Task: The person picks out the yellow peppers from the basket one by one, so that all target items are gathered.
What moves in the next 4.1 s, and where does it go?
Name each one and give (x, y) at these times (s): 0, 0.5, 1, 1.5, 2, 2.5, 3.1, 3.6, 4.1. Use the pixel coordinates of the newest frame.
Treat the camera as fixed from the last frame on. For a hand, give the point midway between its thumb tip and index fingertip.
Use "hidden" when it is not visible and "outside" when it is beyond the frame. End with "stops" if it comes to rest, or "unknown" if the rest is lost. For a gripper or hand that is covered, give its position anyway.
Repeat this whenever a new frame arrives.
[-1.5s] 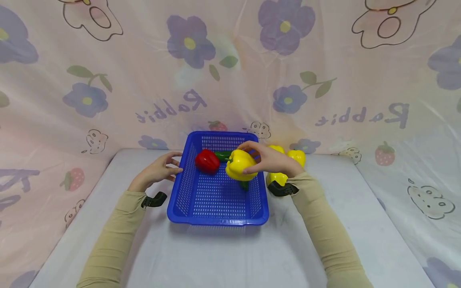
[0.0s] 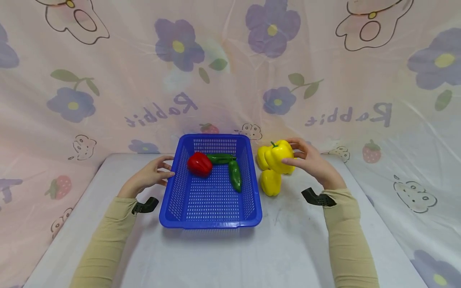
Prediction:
yellow bell pepper: (279, 156) (290, 161) (296, 167) (299, 178) (297, 183) (296, 185) (294, 185) stops
right hand: (286, 151) (298, 154) (307, 161) (309, 171) (308, 176) (306, 178) (304, 179) stops

